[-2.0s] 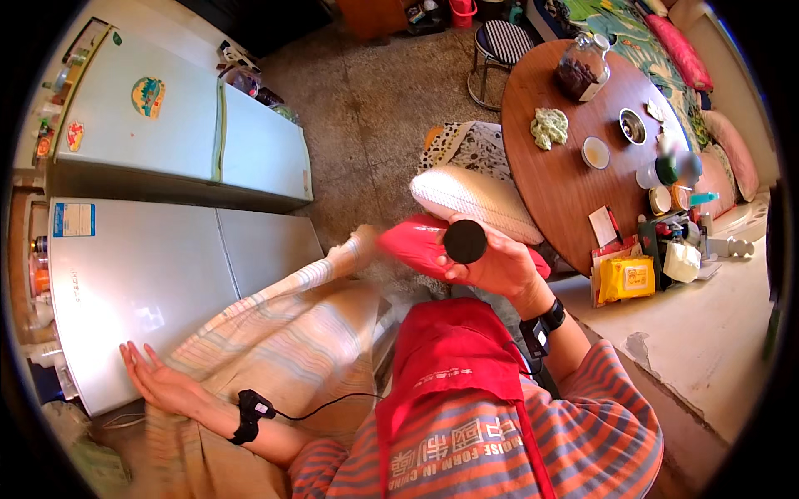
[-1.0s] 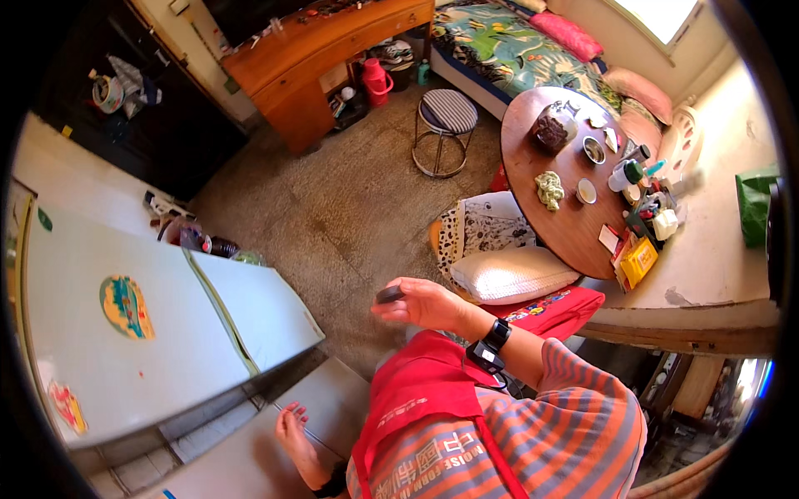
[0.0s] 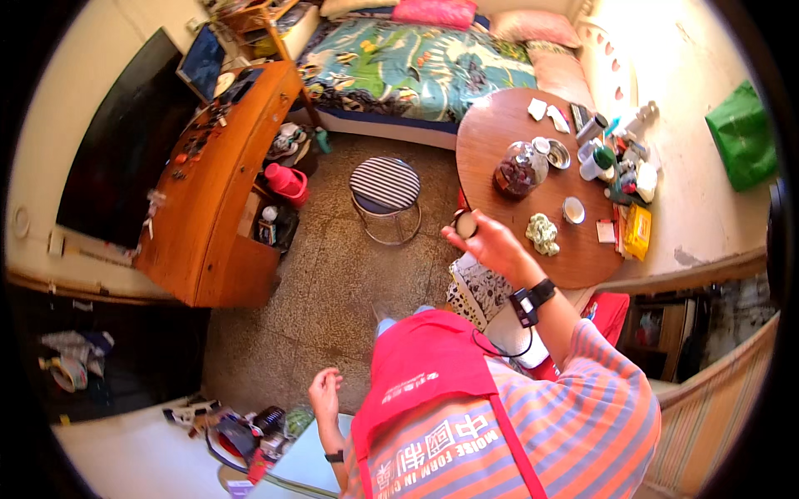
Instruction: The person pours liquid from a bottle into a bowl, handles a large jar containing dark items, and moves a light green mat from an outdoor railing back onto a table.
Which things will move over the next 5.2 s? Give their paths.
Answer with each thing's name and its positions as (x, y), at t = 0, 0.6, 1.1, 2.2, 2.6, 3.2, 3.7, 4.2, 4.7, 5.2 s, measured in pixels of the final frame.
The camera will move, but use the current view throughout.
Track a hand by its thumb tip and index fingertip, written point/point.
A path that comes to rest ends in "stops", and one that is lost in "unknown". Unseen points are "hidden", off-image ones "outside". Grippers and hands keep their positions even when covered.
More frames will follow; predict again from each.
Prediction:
black round jar lid: (464, 225) (533, 154) (542, 116) (530, 113) stops
left hand: (329, 375)/(334, 373) (379, 166)/(381, 170) (502, 133)/(502, 127) (518, 134)/(518, 132) (517, 133)/(518, 131) (517, 135)/(517, 133) stops
right hand: (467, 221)/(451, 226) (547, 149)/(534, 144) (536, 123)/(542, 107) (527, 119)/(532, 107) (520, 109)/(535, 112) (528, 125)/(534, 113) (522, 123)/(533, 114) (525, 124)/(522, 109) (522, 120)/(528, 107) (536, 125)/(524, 107)

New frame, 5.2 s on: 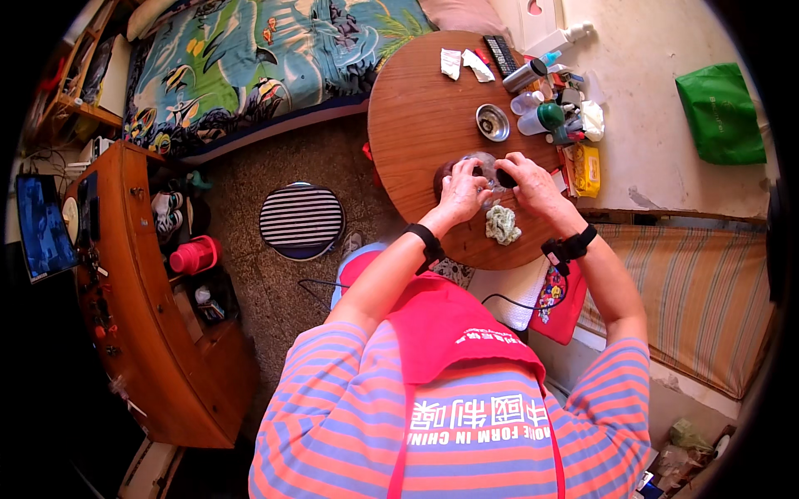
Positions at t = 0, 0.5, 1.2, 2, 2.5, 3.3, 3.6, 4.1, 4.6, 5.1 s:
black round jar lid: (506, 176) (504, 173) (504, 175) (503, 175) (502, 175) (512, 187) (522, 183) (519, 179) (526, 172) (522, 167)
large glass jar of dark fruit: (469, 178) (469, 178) (468, 179) (469, 179) (469, 179) (473, 189) (487, 188) (486, 178) (504, 172) (517, 165)
left hand: (487, 196)/(484, 190) (488, 196)/(485, 190) (487, 196)/(484, 190) (487, 194)/(483, 190) (484, 192)/(482, 187) (492, 221)/(494, 204) (469, 211)/(468, 189) (468, 196)/(462, 168) (524, 184)/(528, 157) (526, 179)/(534, 160)
right hand: (519, 187)/(500, 162) (503, 185)/(512, 165) (501, 185)/(508, 163) (498, 184)/(505, 161) (492, 176)/(508, 163) (504, 200)/(503, 173) (512, 190)/(525, 170) (512, 185)/(524, 163) (515, 192)/(527, 181) (527, 172)/(528, 164)

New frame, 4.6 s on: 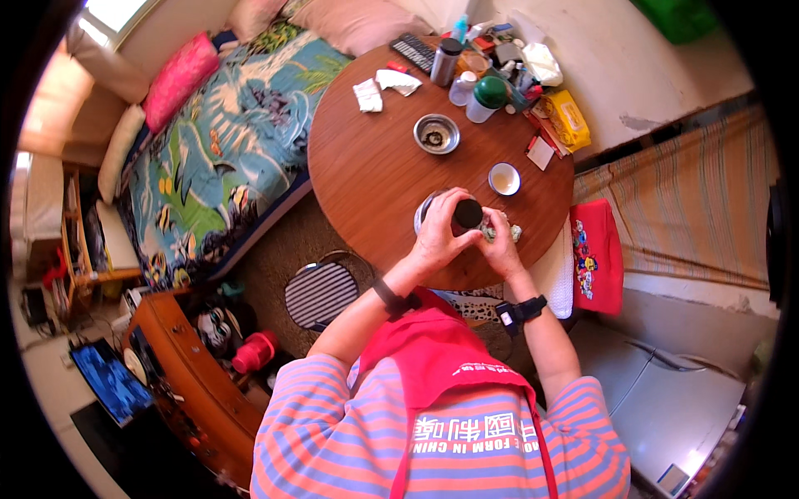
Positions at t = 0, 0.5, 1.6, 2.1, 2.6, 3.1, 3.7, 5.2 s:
black round jar lid: (467, 213) (486, 190) (416, 197) (413, 189) (409, 186) (410, 180) (389, 162) (352, 148)
large glass jar of dark fruit: (447, 220) (468, 196) (396, 205) (388, 196) (389, 197) (388, 194) (375, 180) (349, 171)
crumpled light green rag: (511, 232) (511, 232) (511, 232) (511, 232) (511, 232) (511, 232) (511, 232) (467, 198)
left hand: (470, 227)/(462, 195) (480, 209)/(480, 184) (370, 212)/(381, 181) (365, 213)/(376, 183) (357, 207)/(366, 187) (361, 207)/(369, 181) (357, 178)/(370, 162) (358, 155)/(360, 153)
right hand: (471, 230)/(484, 208) (482, 196)/(481, 185) (426, 206)/(438, 190) (402, 187)/(420, 177) (412, 204)/(427, 189) (423, 193)/(421, 194) (369, 204)/(410, 193) (437, 207)/(444, 203)

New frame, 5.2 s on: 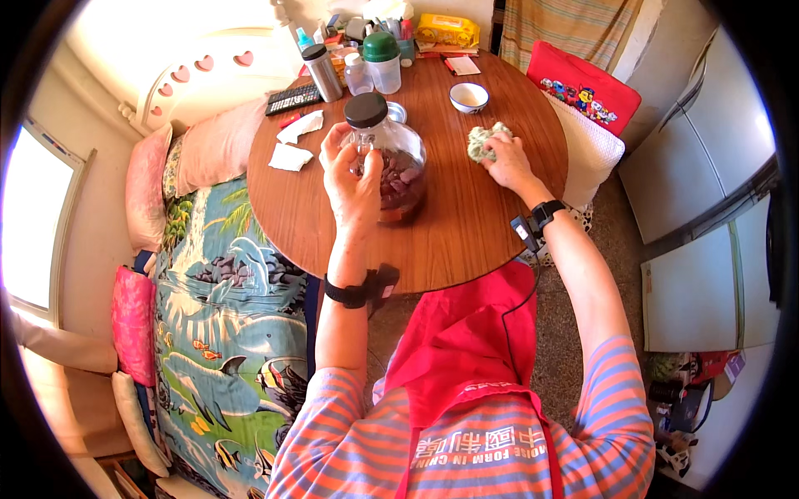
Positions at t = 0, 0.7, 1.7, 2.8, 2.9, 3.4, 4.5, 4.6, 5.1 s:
black round jar lid: (366, 110) (362, 108) (390, 101) (426, 24) (423, 23) (417, 14) (417, 14) (417, 14) hidden
large glass jar of dark fruit: (386, 170) (381, 172) (409, 161) (439, 76) (436, 74) (423, 62) (423, 62) (423, 62) hidden
crumpled light green rag: (486, 142) (440, 174) (512, 167) (524, 172) (524, 172) (454, 179) (597, 112) (605, 118) hidden
small white bowl: (468, 97) (468, 97) (468, 97) (499, 84) (496, 83) (488, 76) (488, 76) (488, 76) hidden
left hand: (373, 151)/(372, 148) (371, 181)/(339, 152) (393, 123)/(396, 130) (434, 35)/(425, 40) (431, 34)/(422, 39) (404, 176)/(407, 157) (469, 176)/(458, 164) (506, 166)/(495, 159) unknown
right hand: (485, 160)/(486, 148) (414, 182)/(430, 159) (519, 182)/(515, 174) (510, 88)/(507, 91) (510, 91)/(508, 92) (486, 182)/(478, 168) (592, 136)/(588, 129) (634, 163)/(629, 158) (721, 373)/(716, 375)

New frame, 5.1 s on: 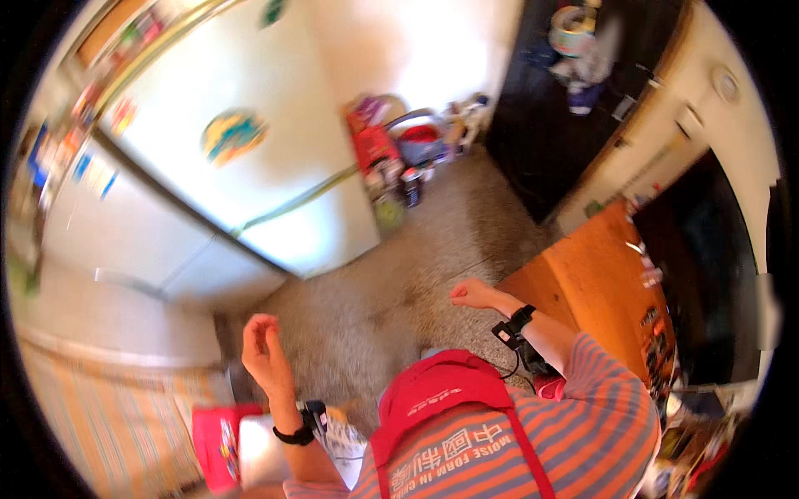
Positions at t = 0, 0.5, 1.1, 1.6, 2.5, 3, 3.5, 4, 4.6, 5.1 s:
dark wooden door: (574, 100) (574, 100) (589, 67) (614, 71) (547, 11) (547, 11) (547, 11) outside outside outside
bunch of keys with white strap: hidden hidden hidden hidden outside outside outside outside (588, 54) (606, 81)
red and yellow plaid curtain: hidden hidden hidden hidden outside outside outside outside (583, 11) (576, 11)
left hand: (267, 327)/(266, 319) (402, 172)/(401, 179) (458, 102)/(454, 108) (494, 89)/(488, 95) (434, 70)/(430, 73) (389, 119)/(385, 125) (399, 108)/(396, 115) (493, 69)/(495, 66) (556, 36)/(553, 40) outside
right hand: (448, 302)/(449, 297) (565, 133)/(565, 145) (621, 95)/(628, 102) (626, 112)/(627, 110) (486, 21)/(482, 20) outside outside (536, 4)/(534, 3) (587, 52)/(581, 51) (599, 81)/(597, 84)

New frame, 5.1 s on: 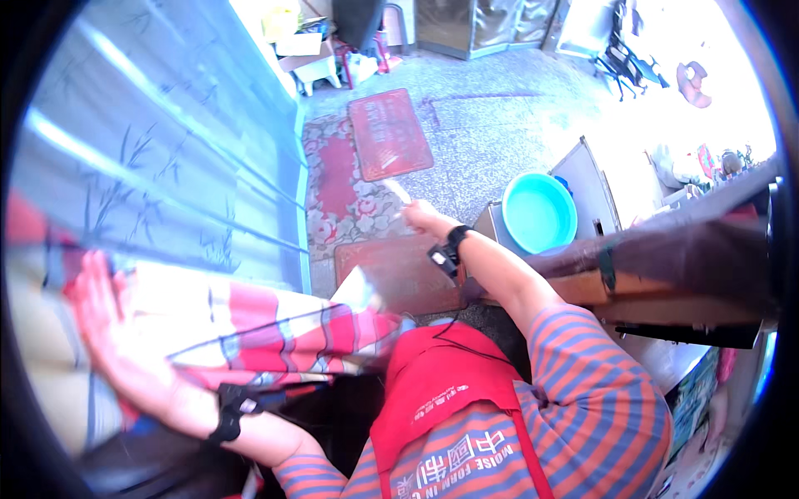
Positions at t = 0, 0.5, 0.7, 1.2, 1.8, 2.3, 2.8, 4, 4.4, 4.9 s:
bunch of keys with white strap: (403, 205) (455, 184) (480, 109) (542, 38) (606, 45) (643, 62) (663, 60) (692, 113) (688, 138) (695, 105)
red and yellow plaid curtain: (225, 327) (272, 231) (272, 231) hidden hidden hidden hidden hidden hidden hidden
left hand: (113, 289)/(103, 248) (96, 186)/(92, 179) (129, 128)/(129, 125) (434, 16)/(437, 18) (598, 47)/(594, 50) (642, 65)/(640, 66) (661, 63)/(660, 63) (674, 72)/(671, 70) stops
right hand: (392, 217)/(394, 223) (451, 182)/(449, 178) (472, 118)/(469, 116) (547, 43)/(544, 41) (604, 49)/(607, 50) (648, 77)/(652, 81) (664, 66)/(661, 67) (691, 114)/(689, 116) (685, 138)/(685, 138) (689, 101)/(688, 104)

